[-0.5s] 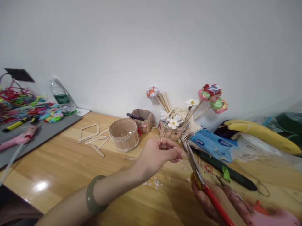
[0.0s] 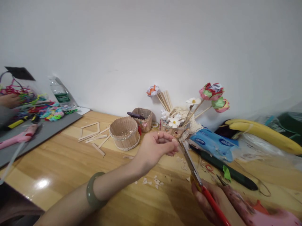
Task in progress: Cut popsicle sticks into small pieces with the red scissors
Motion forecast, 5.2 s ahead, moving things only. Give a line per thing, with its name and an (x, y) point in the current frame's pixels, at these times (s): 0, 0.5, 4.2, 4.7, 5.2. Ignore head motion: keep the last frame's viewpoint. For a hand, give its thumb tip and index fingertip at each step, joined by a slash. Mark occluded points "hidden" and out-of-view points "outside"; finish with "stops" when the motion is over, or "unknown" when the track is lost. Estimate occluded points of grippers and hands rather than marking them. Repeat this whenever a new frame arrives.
red and yellow handled scissors: hidden (199, 176) (185, 177) stops
small popsicle stick piece: (178, 150) (184, 148) (168, 162) (165, 162) (165, 166)
left hand: (181, 144)/(176, 144) (184, 147)/(176, 148) (171, 160)/(170, 161) (170, 160)/(167, 162) (169, 165)/(165, 166)

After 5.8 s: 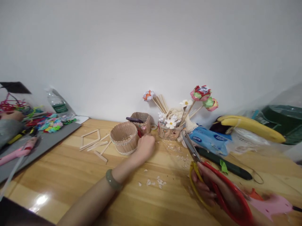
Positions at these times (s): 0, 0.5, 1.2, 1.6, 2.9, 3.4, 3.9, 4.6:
red and yellow handled scissors: (199, 163) (201, 165) (205, 159) (204, 161) (200, 160) (203, 159) (202, 159) (194, 166)
small popsicle stick piece: hidden hidden (183, 162) (182, 165) (179, 160) (181, 161) (182, 166) (177, 148)
left hand: (152, 143)/(154, 142) (165, 149)/(166, 149) (182, 162)/(183, 165) (183, 166)/(184, 163) (179, 160)/(181, 160) (182, 159)/(182, 162) (183, 166)/(182, 166) (178, 149)/(177, 149)
right hand: (196, 163)/(195, 182) (188, 169)/(195, 180) (182, 162)/(187, 162) (182, 165)/(188, 165) (180, 163)/(184, 163) (180, 162)/(186, 165) (180, 164)/(187, 166) (179, 170)/(186, 180)

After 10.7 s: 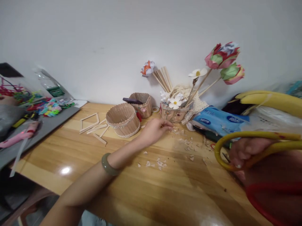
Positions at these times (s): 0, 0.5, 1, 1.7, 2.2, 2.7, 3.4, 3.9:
red and yellow handled scissors: (244, 146) (239, 141) (270, 138) (269, 139) (259, 142) (269, 141) (225, 144) (228, 145)
small popsicle stick piece: hidden hidden hidden hidden hidden (176, 132) (197, 146) (197, 146)
left hand: (170, 128)/(173, 128) (171, 142)/(175, 143) (176, 146)/(178, 150) (179, 138)/(179, 142) (198, 151)/(194, 153) (178, 128)/(178, 130) (197, 143)/(197, 145) (201, 150)/(197, 143)

